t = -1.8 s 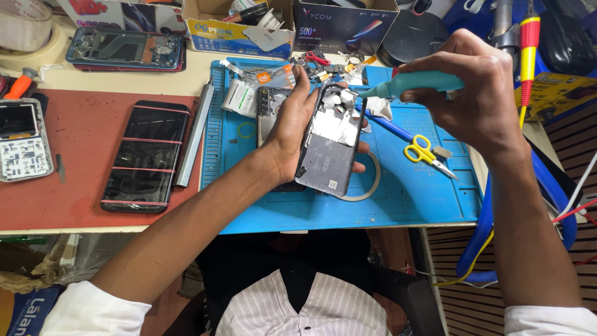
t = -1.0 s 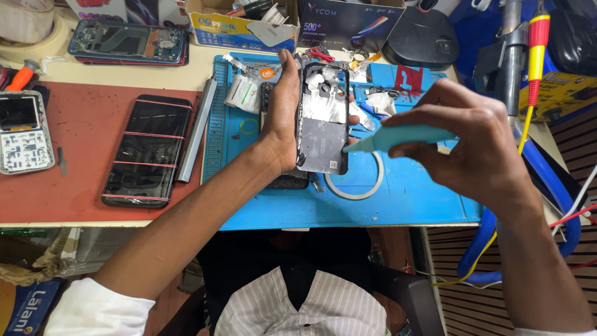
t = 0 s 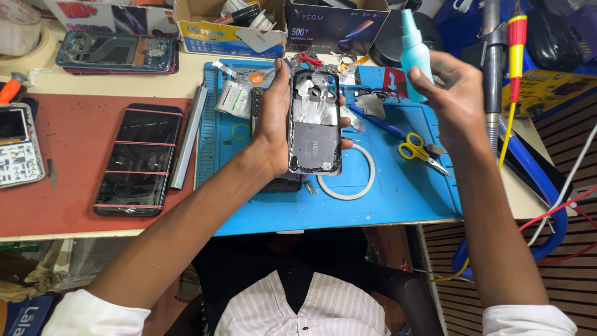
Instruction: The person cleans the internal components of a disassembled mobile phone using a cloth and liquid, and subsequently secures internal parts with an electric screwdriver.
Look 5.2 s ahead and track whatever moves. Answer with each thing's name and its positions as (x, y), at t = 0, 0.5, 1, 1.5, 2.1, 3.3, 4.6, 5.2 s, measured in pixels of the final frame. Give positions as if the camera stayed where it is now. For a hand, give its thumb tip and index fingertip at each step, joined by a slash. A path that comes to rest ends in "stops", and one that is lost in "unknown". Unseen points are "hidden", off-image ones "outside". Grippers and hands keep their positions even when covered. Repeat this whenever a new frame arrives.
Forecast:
black phone back cover: (315, 122) (317, 126) (317, 127) (321, 127) (326, 117) (320, 108) (322, 116) (324, 148)
teal squeeze bottle: (414, 58) (414, 96) (427, 88) stops
small white cloth: (369, 105) (369, 105) (369, 105) (369, 104) (283, 176) (306, 156) (308, 137) (331, 87)
left hand: (276, 59)/(334, 83) (281, 63)/(337, 85) (282, 63)/(338, 88) (303, 80)/(347, 89) (312, 87)/(350, 98) (296, 67)/(345, 73) (305, 73)/(349, 87) (322, 82)/(356, 121)
right hand: (409, 74)/(414, 58) (392, 97)/(416, 72) (402, 87)/(399, 81) (373, 101)/(373, 97) (309, 178)/(294, 169) (327, 162)/(314, 151) (333, 145)/(319, 137) (346, 101)/(345, 96)

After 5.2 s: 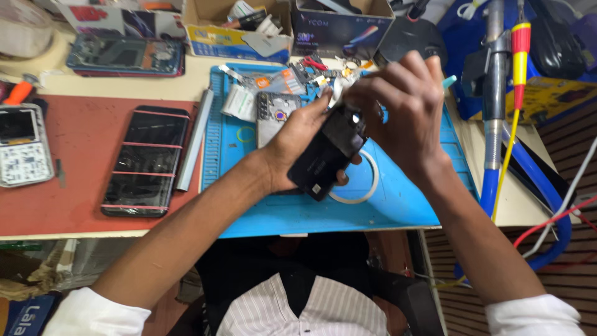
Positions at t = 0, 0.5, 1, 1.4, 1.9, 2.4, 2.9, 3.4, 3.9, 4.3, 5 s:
black phone back cover: (328, 151) (333, 146) (335, 144) (330, 139) (326, 139) (325, 136) (324, 132) (323, 126) (328, 130) (321, 110) (300, 96)
small white cloth: (337, 91) (350, 81) (360, 80) (367, 97) (356, 117) (354, 126) (338, 153) (326, 177) (368, 86) (368, 130) (368, 130)
left hand: (327, 85)/(361, 124) (333, 95)/(366, 121) (339, 93)/(373, 126) (332, 83)/(367, 113) (343, 119)/(353, 89) (350, 136)/(348, 89) (345, 129)/(352, 93) (339, 123)/(343, 88) (347, 127)/(347, 100) (319, 89)/(316, 68) (290, 78)/(274, 38)
right hand: (351, 104)/(350, 100) (362, 91)/(364, 89) (365, 91)/(370, 82) (370, 97)/(371, 88) (382, 116)/(361, 109) (377, 120)/(362, 116) (370, 149)/(342, 148) (348, 175)/(332, 171) (385, 81)/(377, 79) (370, 98)/(378, 60) (364, 149)/(349, 141)

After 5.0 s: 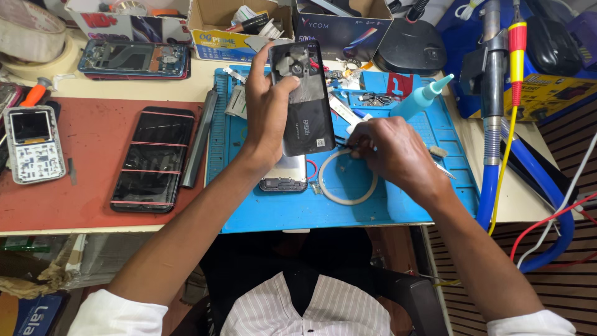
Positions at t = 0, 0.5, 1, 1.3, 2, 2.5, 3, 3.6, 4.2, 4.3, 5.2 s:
black phone back cover: (303, 98) (303, 95) (333, 127) (341, 127) (370, 144) (360, 159) (337, 168) (349, 147) (341, 83) (334, 65) (347, 99)
small white cloth: (368, 132) (368, 132) (368, 132) (368, 132) (368, 132) (368, 132) (368, 132) (368, 132) (368, 132) (364, 140) (360, 143)
opened phone body with silver interior: (285, 170) (285, 170) (285, 170) (285, 170) (297, 160) (285, 124) (305, 121) (293, 111) (261, 92) (260, 87) (264, 105)
thin white tape ring: (348, 177) (385, 124) (361, 45) (360, 58) (355, 94) stops
black tweezers: (343, 146) (353, 92) (349, 100) (346, 105) (340, 117) (340, 117) (340, 117) (340, 117) (340, 117) (340, 117) hidden
left hand: (293, 80)/(278, 42) (290, 80)/(263, 35) (327, 97)/(312, 65) (334, 106)/(306, 79) (313, 146)/(281, 54) (289, 104)/(267, 54) (302, 80)/(326, 95) (295, 44)/(320, 76) (265, 40)/(290, 67) (252, 38)/(279, 54) (265, 53)/(292, 70)
right hand: (366, 150)/(351, 142) (388, 82)/(382, 75) (376, 42)/(367, 25) (342, 100)/(349, 63) (378, 173)/(365, 109) (372, 186)/(345, 132) (356, 126)/(348, 111) (375, 134)/(350, 117) (363, 121)/(365, 114) (344, 148)/(338, 137) (395, 70)/(372, 64)

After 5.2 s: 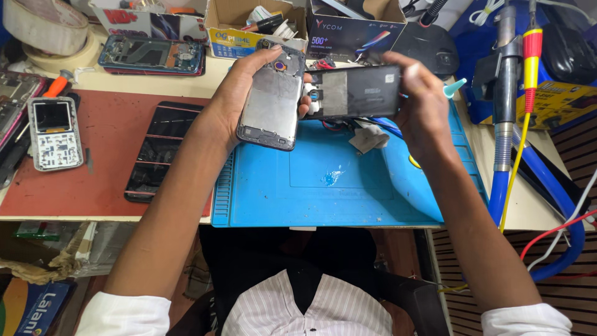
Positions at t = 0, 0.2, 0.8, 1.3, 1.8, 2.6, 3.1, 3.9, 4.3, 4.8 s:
black phone back cover: (354, 92) (349, 108) (304, 190) stops
small white cloth: (368, 139) (368, 139) (364, 140) (357, 130) stops
opened phone body with silver interior: (272, 96) (275, 98) (295, 104) (302, 110) (306, 121) (214, 109) (199, 126) (281, 110) (301, 123) (303, 123)
silver electric screwdriver: (216, 127) (216, 127) (216, 127) (216, 127) (216, 127) (295, 156) (335, 171) (391, 82) (387, 72) (393, 52)
left hand: (276, 48)/(302, 66) (279, 48)/(304, 71) (274, 33)/(324, 51) (316, 87)/(331, 89) (318, 90)/(331, 93) (222, 55)/(237, 42) (186, 48)/(237, 33) (293, 52)/(311, 46) (312, 56)/(331, 67) (312, 64)/(332, 70)
right hand: (406, 68)/(383, 62) (371, 100)/(370, 80) (345, 139)/(337, 128) (369, 134)/(366, 118) (367, 102)/(355, 90) (271, 123)/(262, 119) (267, 117)/(246, 104) (381, 90)/(369, 52) (383, 86)/(369, 49) (379, 75)/(379, 38)

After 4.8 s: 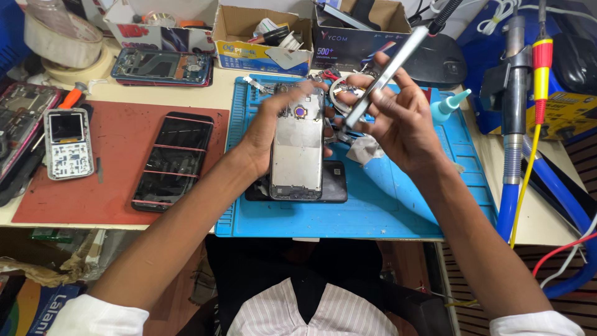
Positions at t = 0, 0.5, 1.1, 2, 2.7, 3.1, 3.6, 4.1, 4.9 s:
opened phone body with silver interior: (298, 143) (308, 150) (307, 152) (305, 156) stops
silver electric screwdriver: (386, 77) (409, 78) (409, 78) (399, 86) stops
left hand: (306, 84)/(329, 88) (324, 118)/(335, 91) (325, 112)/(334, 92) (325, 114)/(331, 100) (325, 111)/(331, 101) (317, 102)/(330, 101) (305, 87)/(332, 101) (299, 84)/(330, 104) (300, 87)/(330, 102)
right hand: (376, 94)/(377, 55) (392, 81)/(400, 71) (392, 86)/(406, 73) (384, 94)/(398, 82) stops

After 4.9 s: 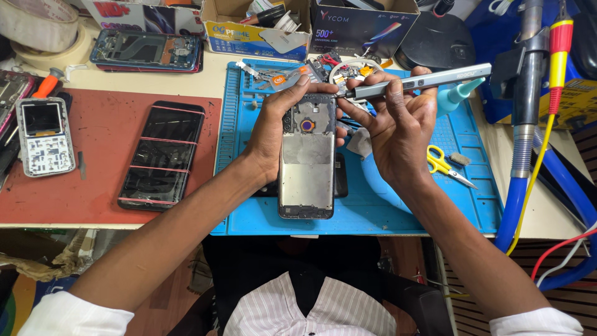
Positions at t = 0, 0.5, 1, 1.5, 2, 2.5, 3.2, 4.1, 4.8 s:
left hand: (301, 76)/(335, 91) (306, 82)/(335, 92) (314, 96)/(338, 93) (318, 97)/(339, 91) (317, 89)/(336, 91) (315, 88)/(333, 91) stops

